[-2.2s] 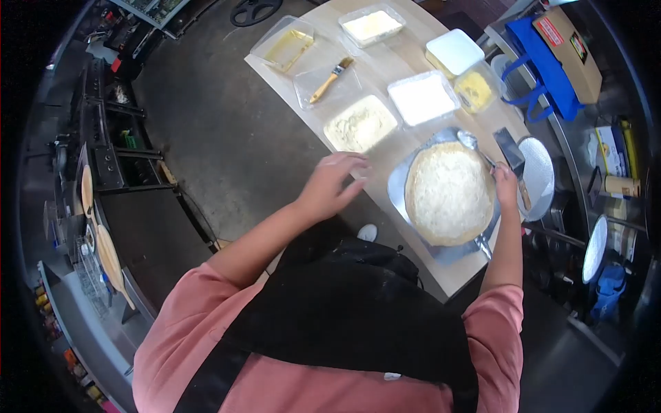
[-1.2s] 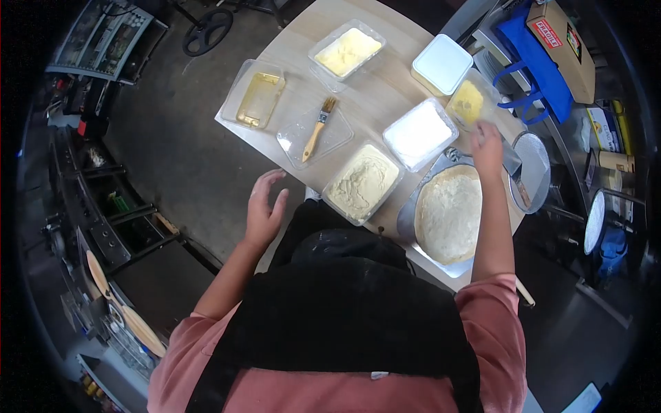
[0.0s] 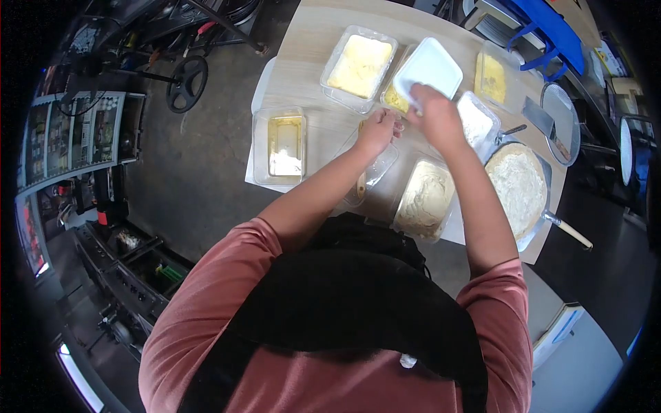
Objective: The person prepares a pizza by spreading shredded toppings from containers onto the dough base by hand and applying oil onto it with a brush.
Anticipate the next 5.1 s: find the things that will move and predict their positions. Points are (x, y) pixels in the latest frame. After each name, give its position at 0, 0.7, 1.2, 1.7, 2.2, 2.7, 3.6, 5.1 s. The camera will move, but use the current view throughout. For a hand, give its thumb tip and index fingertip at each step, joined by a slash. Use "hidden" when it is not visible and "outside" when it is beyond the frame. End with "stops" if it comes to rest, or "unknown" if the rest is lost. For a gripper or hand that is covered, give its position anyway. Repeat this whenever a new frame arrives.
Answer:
white plastic lid: (429, 72) (467, 45) (432, 39) stops
clear tub of pale shredded cheese: (399, 95) (419, 86) stops
left hand: (395, 111)/(397, 120) (400, 125)/(397, 124) (405, 136)/(401, 132) (406, 103)/(407, 84) (409, 106)/(410, 90) (406, 104)/(407, 91) (391, 92)/(392, 81) (414, 94)/(405, 78)
right hand: (413, 109)/(413, 92) (476, 62)/(487, 60) (468, 42)/(470, 35) (429, 96)/(423, 87) (429, 96)/(431, 85) (434, 99)/(432, 85) (410, 97)/(406, 93) (415, 84)/(417, 77)

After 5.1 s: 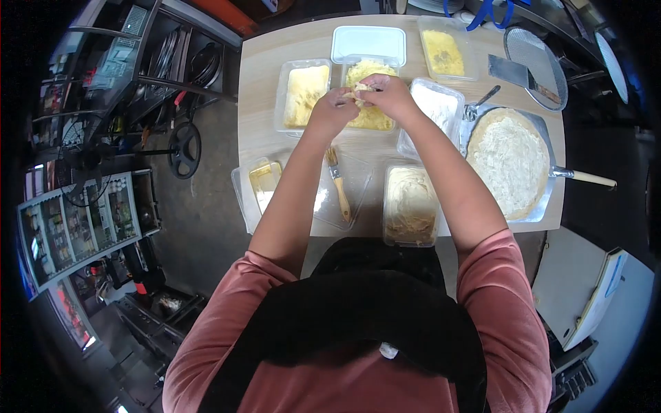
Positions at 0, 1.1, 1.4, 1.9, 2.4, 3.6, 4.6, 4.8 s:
handful of pale shredded cheese: (362, 90) (364, 85) (367, 78) (481, 125) (518, 143) (493, 161) (496, 154) (493, 153)
left hand: (358, 106)/(349, 93) (357, 95)/(352, 85) (355, 85)/(358, 82) (486, 138)/(484, 128) (526, 153)/(521, 147) (500, 166)/(498, 159) (494, 167)/(495, 158) (500, 159)/(499, 153)
right hand: (357, 95)/(359, 87) (364, 90)/(364, 82) (368, 75)/(365, 71) (487, 136)/(488, 124) (526, 155)/(524, 149) (520, 180)/(517, 172) (528, 163)/(524, 156) (520, 170)/(516, 164)

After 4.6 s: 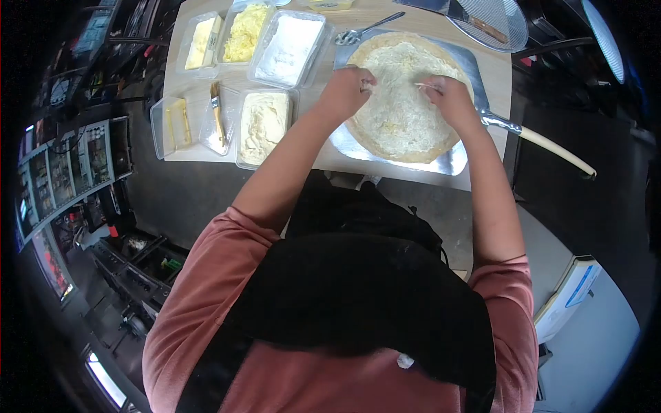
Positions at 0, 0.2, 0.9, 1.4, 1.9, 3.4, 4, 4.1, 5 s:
clear tub of yellow shredded cheese: (329, 3) (329, 3) (329, 3) (329, 3) (329, 3) (329, 3) (329, 3) (329, 3) outside
handful of pale shredded cheese: (398, 87) (392, 84) (381, 50) (399, 91) (455, 87) (406, 96) (406, 96) (406, 96) hidden
left hand: (368, 91)/(371, 82) (375, 82)/(375, 76) (370, 102)/(373, 95) (373, 101)/(372, 98) (393, 101)/(395, 91) (373, 111)/(373, 101) outside outside outside
right hand: (427, 92)/(423, 85) (407, 96)/(404, 90) (386, 50)/(382, 47) (391, 93)/(391, 90) (455, 86)/(451, 81) (457, 86)/(454, 78) (440, 121)/(434, 114) (439, 118)/(435, 109) outside

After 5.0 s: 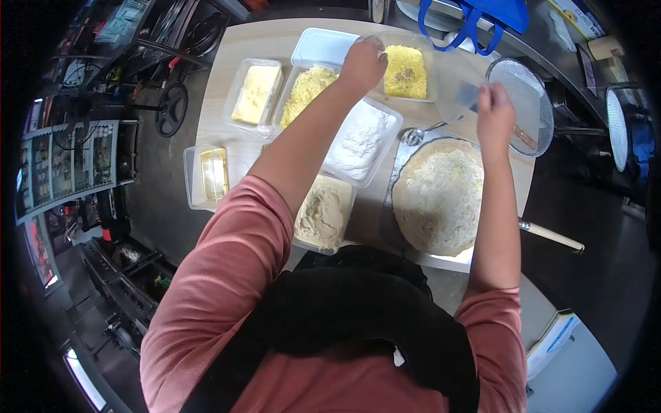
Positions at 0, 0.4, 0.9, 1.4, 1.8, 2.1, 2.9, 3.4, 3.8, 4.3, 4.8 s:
handful of yellow shredded cheese: hidden hidden hidden hidden hidden hidden hidden (399, 63) (428, 72) (467, 180) (461, 179)
left hand: (383, 56)/(383, 46) (397, 53)/(392, 42) (380, 80)/(378, 78) (380, 81)/(377, 74) (377, 81)/(377, 76) (377, 80)/(376, 73) (377, 81)/(376, 76) (379, 68)/(375, 62) (416, 61)/(420, 59) (466, 182)/(463, 174) (463, 187)/(457, 173)
right hand: (482, 86)/(483, 93) (482, 107)/(488, 105) (397, 75)/(400, 52) (398, 75)/(398, 59) (399, 71)/(397, 66) (416, 67)/(409, 60) (399, 87)/(393, 78) (392, 63)/(397, 60) (435, 65)/(426, 62) (463, 185)/(463, 176) (459, 179)/(457, 170)

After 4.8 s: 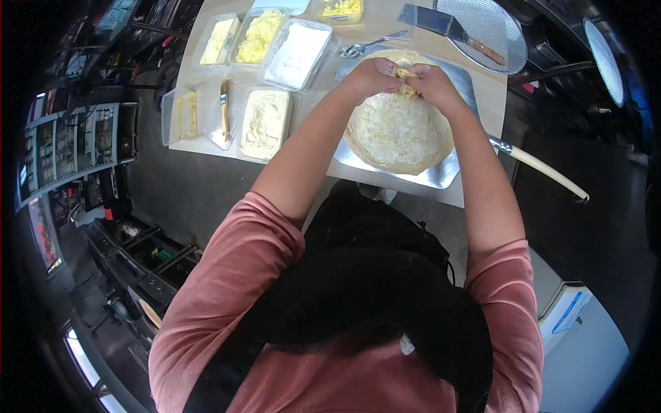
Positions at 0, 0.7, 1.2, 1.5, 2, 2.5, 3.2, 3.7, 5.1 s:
handful of yellow shredded cheese: (405, 81) (443, 90) (371, 84) (376, 77) (374, 92) (377, 107) (402, 111) (418, 140) (389, 93)
left hand: (403, 83)/(399, 75) (371, 84)/(374, 74) (363, 96)/(360, 87) (363, 98)/(360, 89) (361, 107)/(359, 99) (360, 118)/(360, 108) (374, 138)/(373, 130) (395, 129)/(399, 125) (392, 144)/(391, 137)
right hand: (403, 82)/(403, 76) (440, 95)/(437, 90) (379, 88)/(372, 78) (387, 72)/(385, 65) (378, 97)/(373, 92) (382, 111)/(380, 105) (406, 109)/(405, 104) (423, 138)/(417, 132) (348, 3)/outside

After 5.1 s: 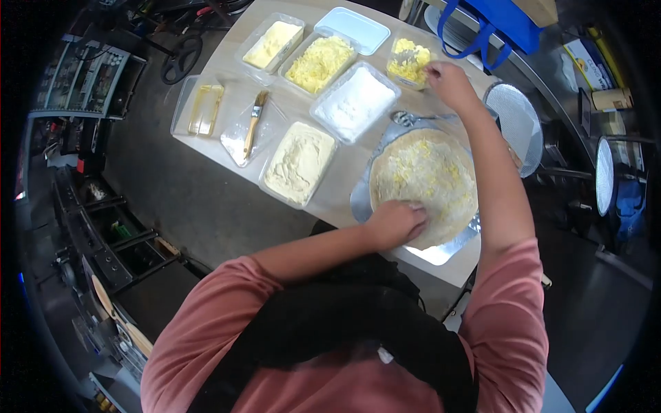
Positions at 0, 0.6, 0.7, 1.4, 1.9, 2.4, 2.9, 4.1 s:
handful of yellow shredded cheese: hidden (412, 62) (416, 57) (436, 209) (459, 193) (433, 218) (411, 222) (391, 180)
left hand: (422, 228)/(422, 222) (380, 217)/(386, 209) (384, 210)/(389, 203) (434, 217)/(432, 206) (455, 195)/(453, 182) (423, 215)/(428, 207) (401, 221)/(406, 215) (388, 187)/(395, 180)
right hand: (429, 76)/(426, 69) (414, 69)/(406, 59) (413, 61)/(410, 56) (431, 216)/(435, 205) (459, 199)/(458, 193) (435, 228)/(437, 219) (418, 237)/(418, 227) (470, 207)/(468, 199)

